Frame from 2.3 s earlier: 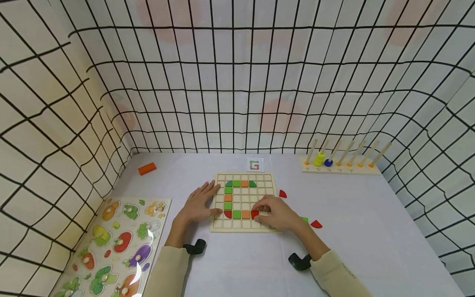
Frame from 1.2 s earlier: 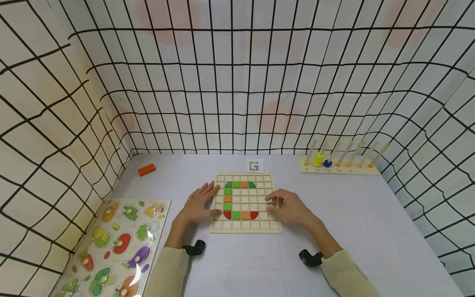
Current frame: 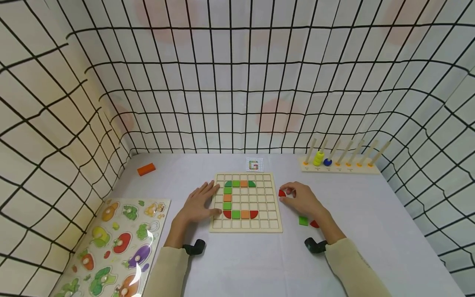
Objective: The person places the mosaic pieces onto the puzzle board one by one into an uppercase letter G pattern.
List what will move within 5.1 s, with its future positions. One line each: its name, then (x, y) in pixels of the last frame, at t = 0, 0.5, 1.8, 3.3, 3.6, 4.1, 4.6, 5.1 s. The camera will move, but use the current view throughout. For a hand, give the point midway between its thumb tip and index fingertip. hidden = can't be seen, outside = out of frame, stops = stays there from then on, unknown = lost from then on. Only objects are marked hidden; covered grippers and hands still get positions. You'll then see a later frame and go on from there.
green square mosaic piece: (303, 221) (303, 221) (301, 216) (256, 205) stops
right hand: (283, 195) (287, 197) (305, 218) (261, 206) (259, 207) (258, 206) (270, 200) (286, 195)

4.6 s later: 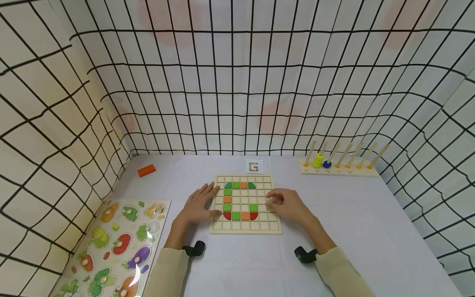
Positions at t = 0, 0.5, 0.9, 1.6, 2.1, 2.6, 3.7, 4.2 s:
red quarter-circle mosaic piece: (281, 196) (281, 196) (282, 196) (281, 196) (274, 197) (262, 197) (252, 199) (252, 200)
right hand: (270, 201) (286, 197) (284, 197) (284, 198) (277, 197) (264, 198) (255, 199) (257, 199)

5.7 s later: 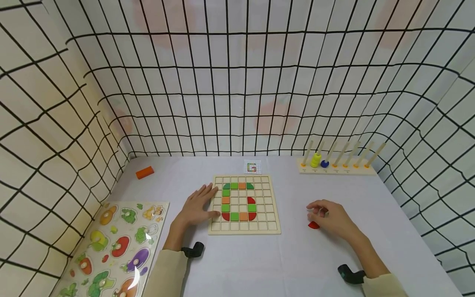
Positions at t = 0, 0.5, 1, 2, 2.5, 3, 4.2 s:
red quarter-circle mosaic piece: (313, 225) (313, 228) (304, 231) (293, 216) (279, 201) (260, 197) (243, 200)
right hand: (311, 212) (317, 220) (307, 225) (297, 217) (282, 203) (264, 198) (246, 201)

